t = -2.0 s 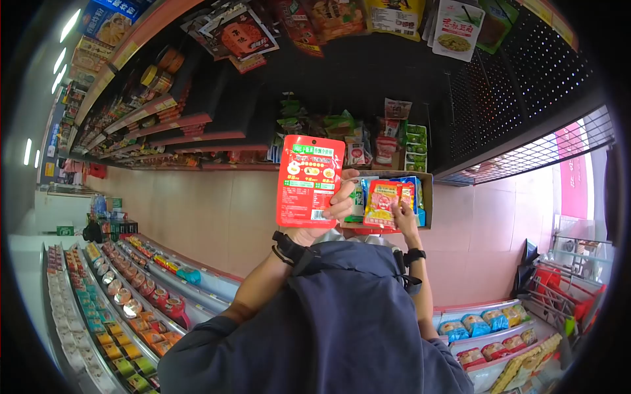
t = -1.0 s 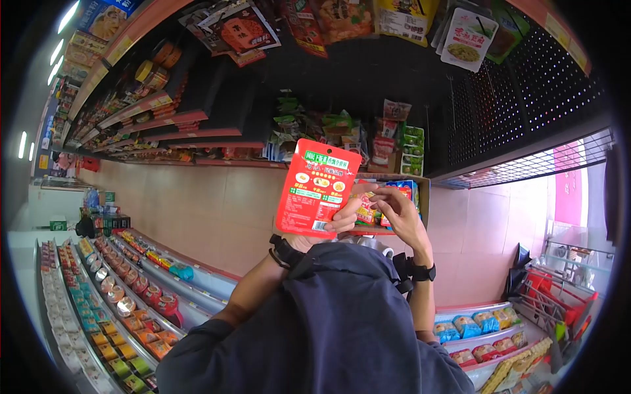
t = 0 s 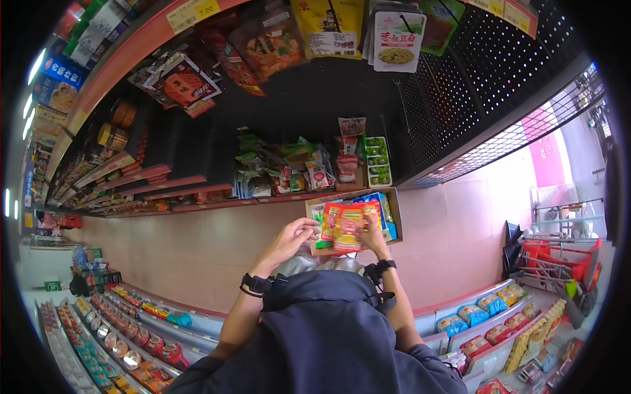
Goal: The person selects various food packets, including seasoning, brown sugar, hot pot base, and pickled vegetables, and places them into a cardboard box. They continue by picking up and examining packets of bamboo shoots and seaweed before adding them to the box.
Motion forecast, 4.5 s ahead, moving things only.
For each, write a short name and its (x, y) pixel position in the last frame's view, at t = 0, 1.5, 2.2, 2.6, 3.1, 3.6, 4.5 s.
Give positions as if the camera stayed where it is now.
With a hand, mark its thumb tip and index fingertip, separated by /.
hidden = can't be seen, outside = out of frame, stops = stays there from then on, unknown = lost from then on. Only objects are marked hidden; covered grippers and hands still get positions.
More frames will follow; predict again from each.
red seasoning pouch with green label: (347, 227) (328, 220) stops
maroon and orange silver-edged seasoning packets: (184, 84) (173, 99) (187, 101) (189, 143) (236, 178) (269, 184) (286, 205)
maroon and orange seasoning packet: hidden hidden hidden hidden hidden (306, 189) (390, 251)
left hand: (312, 229)/(318, 225) (179, 91)/(172, 84) (172, 99)/(170, 91) (162, 149)/(165, 139) (209, 179)/(217, 176) (250, 184)/(260, 174) (283, 218)/(288, 209)
right hand: (359, 228)/(363, 216) (257, 224)/(262, 217) (266, 229)/(271, 222) (273, 219)/(280, 211) (223, 176)/(232, 183) (302, 209)/(304, 205) (395, 266)/(406, 257)

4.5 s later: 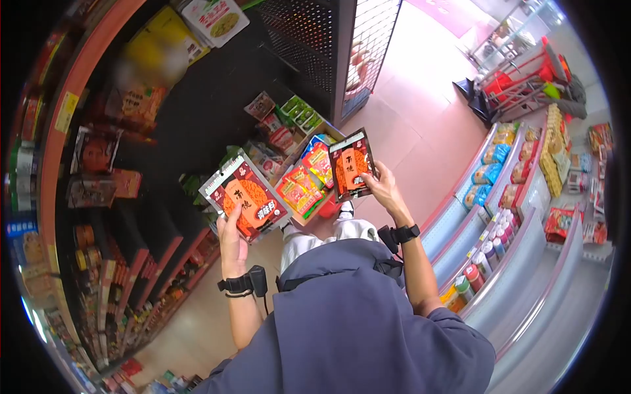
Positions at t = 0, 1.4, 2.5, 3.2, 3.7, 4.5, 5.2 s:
maroon and orange silver-edged seasoning packets: (245, 200) (306, 183) (286, 193) stops
maroon and orange seasoning packet: (352, 165) hidden hidden hidden hidden (161, 250) (161, 250)
brown sugar bag: hidden (91, 184) (91, 184) (96, 195) (92, 204) (116, 260) (123, 266)
brown sugar bag: hidden hidden hidden hidden hidden (93, 180) (90, 209)
left hand: (237, 205)/(239, 197) (264, 189)/(258, 176) (176, 212)/(182, 204) (91, 196)/(87, 196) (94, 213)/(93, 210) (118, 266)/(119, 256) (126, 273)/(127, 263)
right hand: (366, 173)/(370, 160) (315, 174)/(314, 168) (248, 179)/(246, 179) (101, 187)/(96, 171) (103, 195)/(104, 188) (102, 180)/(106, 172) (98, 209)/(101, 203)

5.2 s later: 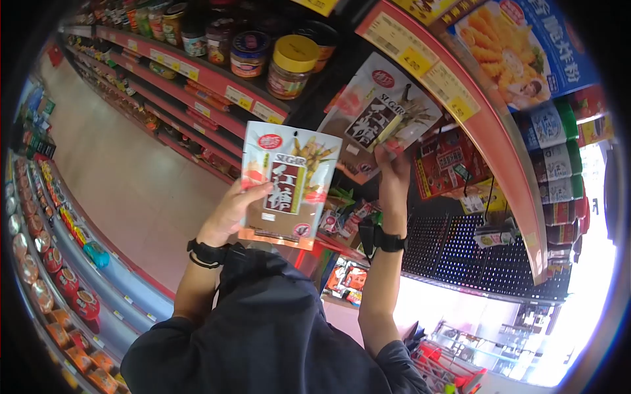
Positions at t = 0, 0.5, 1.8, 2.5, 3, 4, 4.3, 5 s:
brown sugar bag: (286, 186) (308, 185) (367, 236) (356, 245) (358, 242) (350, 244) stops
brown sugar bag: (379, 120) (385, 214) (377, 258) (372, 259) (378, 260) stops
left hand: (268, 188)/(279, 178) (289, 181)/(294, 171) (369, 257)/(372, 247) (361, 265)/(362, 253) (364, 262)/(366, 253) (358, 264)/(361, 255) (353, 260)/(354, 248) (353, 263)/(354, 254)
right hand: (383, 148)/(381, 144) (393, 234)/(386, 229) (385, 268)/(373, 269) (382, 268)/(370, 268) (387, 270)/(378, 269) (381, 267)/(371, 270) (384, 266)/(375, 266) (386, 266)/(373, 264)

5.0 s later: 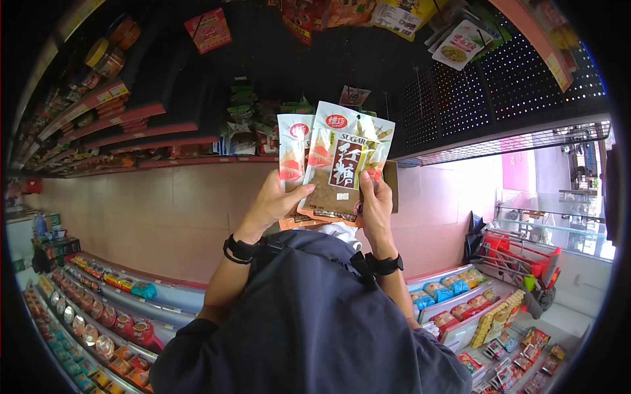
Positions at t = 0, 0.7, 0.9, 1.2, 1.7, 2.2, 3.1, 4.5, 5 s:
brown sugar bag: (294, 162) (295, 159) (298, 158) (298, 160) (303, 155) (287, 149) (363, 169) (362, 194) (372, 183)
brown sugar bag: (346, 164) (348, 162) (347, 163) (346, 165) (407, 156) (436, 182) (375, 178) (378, 173) (378, 173)
left hand: (313, 186)/(313, 174) (312, 184)/(311, 170) (320, 183)/(320, 168) (318, 183)/(319, 168) (300, 159)/(297, 148) (279, 151)/(278, 141) (348, 175)/(341, 166) (329, 181)/(333, 180) (349, 200)/(350, 190)
right hand: (366, 172)/(352, 175) (366, 171)/(354, 173) (363, 173)/(353, 174) (361, 175)/(353, 176) (416, 174)/(406, 173) (439, 194)/(434, 192) (367, 194)/(371, 186) (373, 205)/(378, 193) (375, 204)/(369, 191)

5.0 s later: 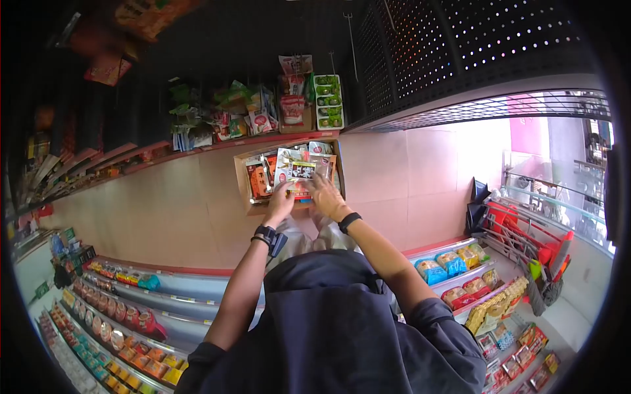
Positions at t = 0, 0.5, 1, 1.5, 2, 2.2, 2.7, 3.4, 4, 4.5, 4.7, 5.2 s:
red hot pot base packet: hidden hidden hidden (98, 44) (98, 44) (98, 44) (98, 44) (115, 48) (100, 51) (104, 56) (92, 75) (84, 114)
left hand: (290, 191)/(290, 180) (302, 201)/(302, 191) (275, 197)/(282, 191) (215, 202)/(233, 192) (203, 215)/(218, 204) (190, 219)/(206, 206) (119, 181)/(135, 164) (105, 149)/(123, 138) (109, 159)/(123, 150) (104, 157)/(117, 147) (98, 151)/(110, 139) (96, 142)/(105, 131)
right hand: (316, 196)/(309, 180) (312, 192)/(311, 172) (316, 196)/(318, 186) (277, 204)/(277, 193) (258, 205)/(255, 195) (248, 209)/(246, 199) (183, 144)/(185, 122) (136, 58)/(142, 23) (110, 50)/(121, 21) (116, 53)/(124, 40) (106, 79)/(114, 71) (103, 130)/(114, 123)

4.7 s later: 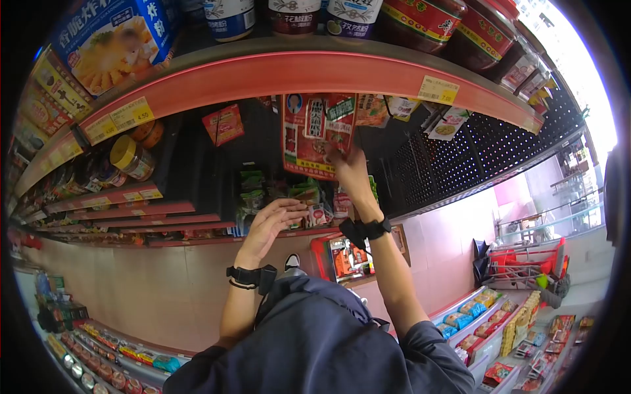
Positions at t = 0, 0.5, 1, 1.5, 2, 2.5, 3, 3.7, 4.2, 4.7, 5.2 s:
red hot pot base packet: (318, 135) (328, 167) (328, 177) (330, 194) (432, 223) (441, 245) (446, 245) (445, 253) (442, 286) (475, 282) (497, 237)
red hot pot base packet: hidden (308, 107) (325, 120) (316, 140) (337, 221) (387, 248) (397, 265) (387, 280) (356, 306) (375, 328) (418, 303)
left hand: (286, 209)/(297, 202) (274, 199)/(284, 192) (292, 187)/(296, 173) (305, 211)/(304, 184) (326, 233)/(326, 216) (383, 263)/(377, 251) (397, 279)/(386, 267) (381, 296)/(375, 281) (345, 310)/(355, 300) (387, 319)/(399, 316) (423, 288)/(430, 289)
right hand: (330, 147)/(329, 143) (341, 190)/(337, 188) (350, 199)/(346, 197) (359, 205)/(350, 212) (437, 242)/(432, 229) (444, 252)/(439, 247) (448, 250)/(443, 246) (449, 260)/(443, 254) (450, 285)/(444, 273) (460, 277)/(446, 279) (482, 237)/(477, 239)

